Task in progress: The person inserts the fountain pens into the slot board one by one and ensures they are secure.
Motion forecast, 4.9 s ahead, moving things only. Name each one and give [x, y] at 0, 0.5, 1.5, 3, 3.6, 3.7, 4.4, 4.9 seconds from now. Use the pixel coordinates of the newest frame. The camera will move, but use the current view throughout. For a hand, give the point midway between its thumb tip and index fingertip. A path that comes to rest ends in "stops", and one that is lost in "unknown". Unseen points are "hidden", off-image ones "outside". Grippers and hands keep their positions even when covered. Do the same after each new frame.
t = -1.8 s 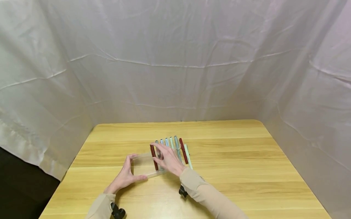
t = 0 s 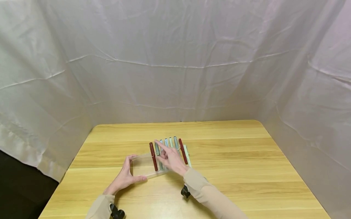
right hand: [157, 149] [171, 147] [190, 149] [192, 151] [192, 148] [192, 147] [193, 144] [191, 143]

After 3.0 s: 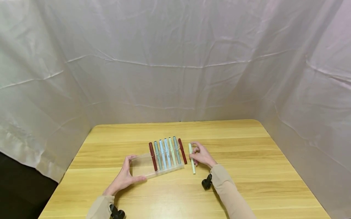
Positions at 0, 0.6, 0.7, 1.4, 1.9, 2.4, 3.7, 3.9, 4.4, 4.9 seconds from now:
pale green fountain pen: [192, 159] [192, 157] [192, 156] [192, 155] [191, 154] [188, 153] [155, 156] [153, 157] [151, 158] [150, 160]
right hand: [191, 150] [191, 148] [191, 147] [193, 144] [191, 143] [188, 142] [155, 147] [153, 148] [150, 151] [149, 153]

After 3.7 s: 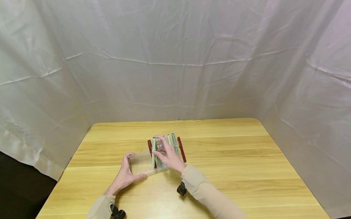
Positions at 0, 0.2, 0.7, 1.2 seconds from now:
right hand: [154, 144] [152, 146] [149, 149] [147, 151]

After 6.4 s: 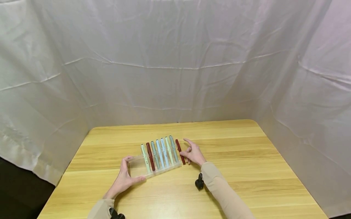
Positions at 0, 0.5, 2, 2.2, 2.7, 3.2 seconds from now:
dark red fountain pen: [180, 152] [189, 157] [192, 160] [192, 159] [188, 154] [178, 153]
right hand: [183, 146] [191, 151] [190, 151] [190, 149] [188, 144] [179, 143]

